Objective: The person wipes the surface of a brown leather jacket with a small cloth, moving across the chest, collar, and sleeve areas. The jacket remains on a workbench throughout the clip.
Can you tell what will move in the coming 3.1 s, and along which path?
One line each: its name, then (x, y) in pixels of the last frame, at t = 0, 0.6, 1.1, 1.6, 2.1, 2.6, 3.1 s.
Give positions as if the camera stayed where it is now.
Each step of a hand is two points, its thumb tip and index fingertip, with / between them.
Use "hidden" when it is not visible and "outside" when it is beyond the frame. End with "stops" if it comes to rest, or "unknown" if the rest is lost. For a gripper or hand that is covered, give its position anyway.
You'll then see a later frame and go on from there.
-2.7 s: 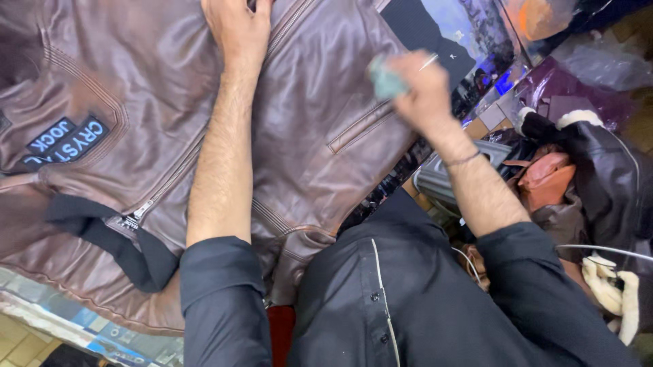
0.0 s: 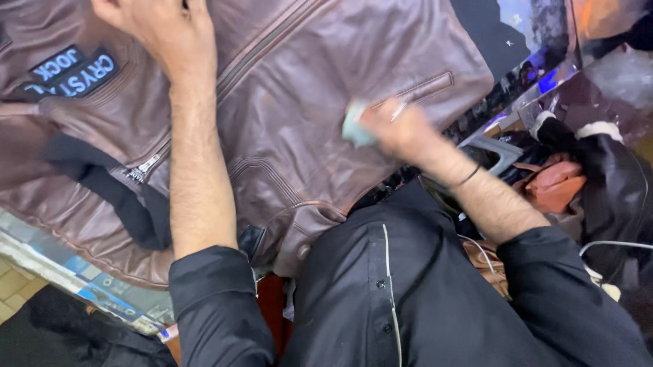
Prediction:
small green cloth with orange stain: (358, 123) (392, 34) (443, 102) (483, 150) (511, 150) outside outside
right hand: (383, 108)/(375, 98) (418, 39)/(412, 29) (437, 113)/(466, 69) (487, 158)/(495, 136) (525, 153)/(515, 132) outside outside

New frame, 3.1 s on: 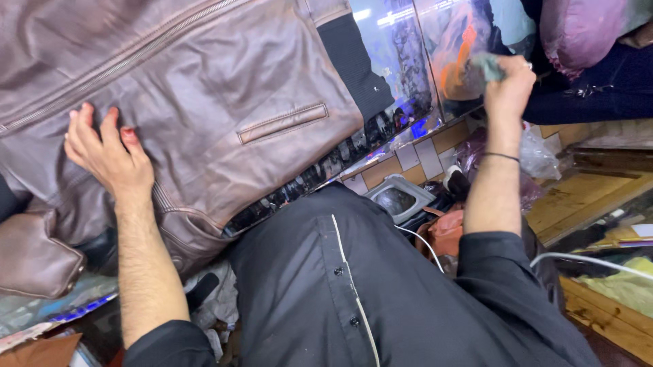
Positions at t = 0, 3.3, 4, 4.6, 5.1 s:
small green cloth with orange stain: (488, 68) (296, 56) (286, 86) (191, 138) (285, 96)
right hand: (487, 78)/(482, 66) (304, 65)/(296, 49) (297, 95)/(284, 75) (222, 126)/(195, 119) (297, 96)/(287, 93)

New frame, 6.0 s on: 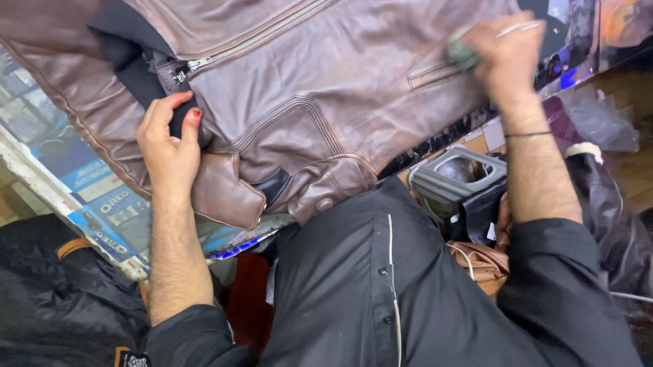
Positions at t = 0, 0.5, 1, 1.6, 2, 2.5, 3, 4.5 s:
small green cloth with orange stain: (461, 50) (443, 20) (364, 46) (243, 87) (214, 102) (290, 85) (290, 72) (284, 112)
left hand: (197, 111)/(186, 95) (279, 148)/(263, 113) (271, 142)/(255, 109) (209, 122)/(166, 80) (200, 122)/(151, 72) (194, 121)/(145, 71) (182, 113)/(157, 76) (165, 105)/(132, 72)
right hand: (487, 50)/(471, 43) (480, 21)/(473, 1) unknown

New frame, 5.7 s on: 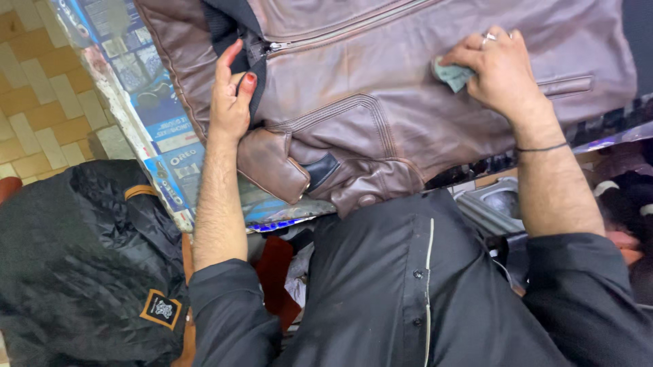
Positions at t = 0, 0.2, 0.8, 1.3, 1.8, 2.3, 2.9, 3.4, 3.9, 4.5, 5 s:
small green cloth with orange stain: (452, 73) (492, 43) (454, 52) (407, 98) (426, 107) (478, 71) (503, 86) (455, 133) (447, 95) (505, 63) (444, 87)
left hand: (255, 75)/(237, 42) (270, 85)/(258, 54) (398, 164)/(367, 119) (407, 169)/(376, 120) (415, 174)/(385, 121) (416, 175)/(388, 122) (463, 187)/(447, 157) (454, 188)/(452, 176) (456, 193)/(449, 184) (382, 112)/(354, 104) (350, 98)/(332, 90)
right hand: (477, 62)/(457, 57) (499, 56)/(483, 39) (451, 69)/(442, 57) (413, 87)/(401, 80) (435, 104)/(414, 99) (472, 92)/(460, 82) (497, 97)/(494, 89) (471, 124)/(447, 120) (467, 86)/(446, 79) (487, 80)/(488, 68) (449, 87)/(442, 77)

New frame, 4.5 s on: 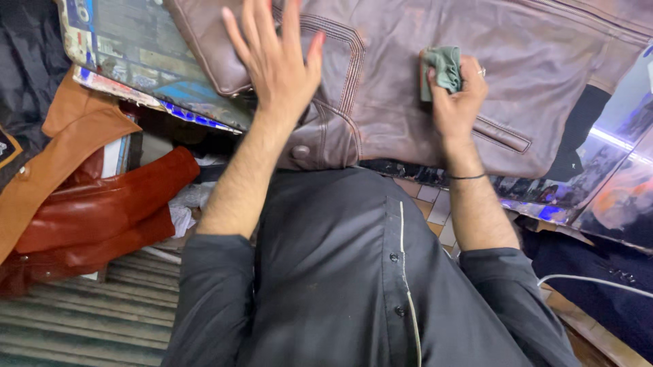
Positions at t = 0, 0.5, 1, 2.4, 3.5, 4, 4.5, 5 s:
small green cloth with orange stain: (442, 71) (386, 64) (372, 78) (564, 97) (474, 105) (471, 105) (453, 105) (480, 137)
left hand: (321, 43)/(298, 8) (298, 7)/outside (298, 4)/outside (304, 1)/outside (476, 86)/(497, 64) (470, 85)/(507, 56) (466, 88)/(500, 63) (467, 85)/(498, 63)
right hand: (421, 79)/(428, 67) (390, 67)/(390, 52) (391, 85)/(386, 63) (573, 108)/(584, 86) (478, 121)/(480, 100) (474, 118)/(474, 104) (466, 119)/(468, 100) (480, 132)/(488, 131)

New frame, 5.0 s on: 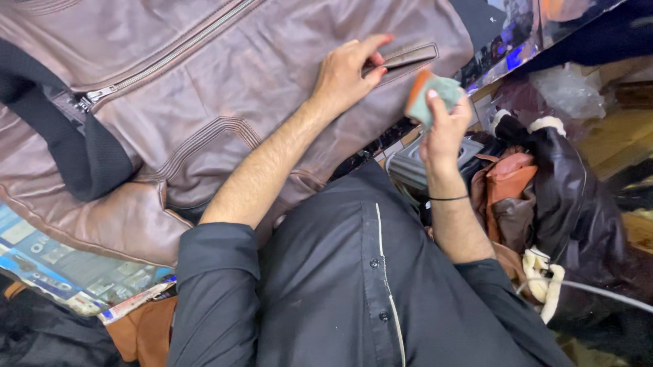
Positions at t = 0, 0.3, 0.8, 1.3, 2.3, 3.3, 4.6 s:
small green cloth with orange stain: (431, 96) (419, 86) (399, 93) (376, 103) (369, 126) (460, 51) hidden
brown leather jacket with black collar: (214, 102) (214, 102) (214, 102) (214, 102) (214, 102) (214, 102) (239, 112)
left hand: (381, 71)/(388, 37) (382, 74)/(389, 33) (385, 67)/(391, 36) (374, 50)/(379, 23) (322, 83)/(313, 56) (285, 193)/(273, 178) (103, 266)/(105, 249)
right hand: (427, 93)/(433, 85) (422, 80)/(425, 76) (403, 84)/(398, 78) (378, 94)/(378, 92) (369, 129)/(370, 118) (443, 49)/(451, 39) (468, 4)/outside

